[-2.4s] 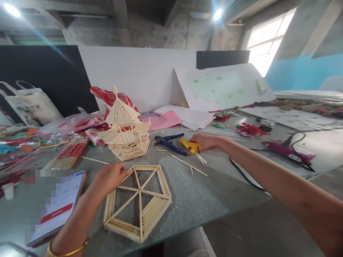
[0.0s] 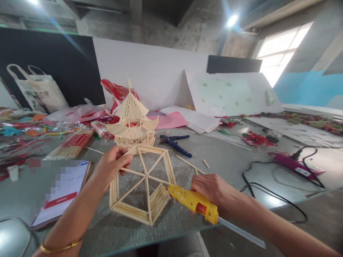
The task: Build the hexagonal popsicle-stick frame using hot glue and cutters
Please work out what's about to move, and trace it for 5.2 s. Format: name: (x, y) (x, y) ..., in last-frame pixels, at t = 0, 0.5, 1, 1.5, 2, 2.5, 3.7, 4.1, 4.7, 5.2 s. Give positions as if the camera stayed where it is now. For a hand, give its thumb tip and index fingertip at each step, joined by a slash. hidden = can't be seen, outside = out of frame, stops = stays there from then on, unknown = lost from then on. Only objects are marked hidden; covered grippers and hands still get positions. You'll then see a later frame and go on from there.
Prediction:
yellow hot glue gun: (194, 203) (199, 204) (200, 205) (199, 205) (198, 206) (186, 223) (187, 233) (188, 231) (211, 147) (211, 150)
right hand: (191, 205)/(199, 202) (198, 202)/(202, 203) (200, 202)/(204, 204) (202, 201)/(206, 205) (199, 200)/(204, 205) (188, 210)/(193, 216) (188, 214)/(192, 219) (187, 212)/(193, 218) (214, 146)/(212, 147) (210, 141)/(207, 138)

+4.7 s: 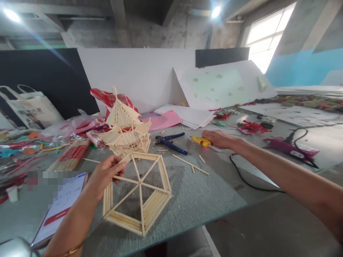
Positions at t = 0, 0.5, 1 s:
right hand: (206, 140)/(205, 141) (201, 136)/(199, 133) (154, 160)/(159, 164)

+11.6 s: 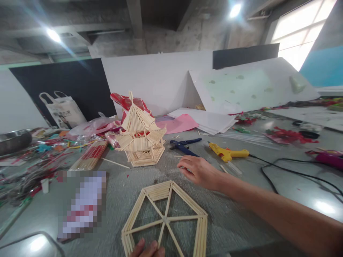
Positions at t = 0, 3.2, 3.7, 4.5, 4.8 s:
hexagonal wooden stick frame: hidden hidden (140, 180) (154, 202) (156, 203)
right hand: (181, 169)/(179, 171) (182, 167)/(180, 170) (188, 158)/(184, 160) (181, 179)/(178, 183) (181, 192)/(174, 194)

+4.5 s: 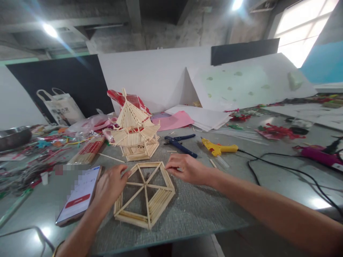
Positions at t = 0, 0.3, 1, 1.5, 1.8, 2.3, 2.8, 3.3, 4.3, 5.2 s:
short wooden stick: (172, 151) (172, 151) (172, 151) (172, 151) (172, 151) (172, 151) (172, 151) (172, 151) hidden (147, 182)
left hand: (130, 170)/(128, 169) (142, 191)/(152, 189) (143, 196)/(154, 193) (122, 203)/(124, 191) (118, 200)/(118, 192) (121, 188)/(124, 180) (121, 179)/(129, 172) (123, 158)/(126, 151) (129, 164)/(133, 158) (144, 190)/(148, 195)
right hand: (169, 170)/(166, 174) (168, 181)/(162, 184) (168, 173)/(168, 176) (163, 197)/(162, 196) (170, 166)/(168, 169) (174, 164)/(172, 165) (173, 167)/(172, 169) (180, 149)/(180, 152) (153, 188)/(153, 193) (155, 191)/(153, 193)

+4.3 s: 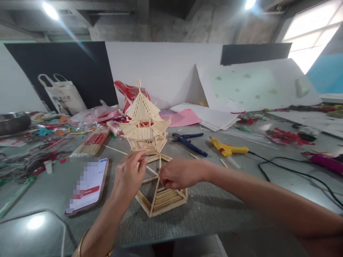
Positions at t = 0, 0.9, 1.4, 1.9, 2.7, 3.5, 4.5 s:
short wooden stick: hidden (159, 178) (162, 177) (166, 176) (166, 141) (168, 148) (162, 146)
left hand: (145, 158)/(147, 153) (160, 187)/(162, 191) (163, 186)/(162, 190) (167, 180)/(165, 184) (171, 147)/(169, 150) (173, 150)/(170, 155) (168, 148)/(165, 150)
right hand: (168, 184)/(168, 190) (171, 188)/(168, 190) (173, 160)/(171, 162) (179, 153)/(177, 154) (186, 148)/(189, 140) (191, 146)/(193, 142) (197, 153)/(193, 149)

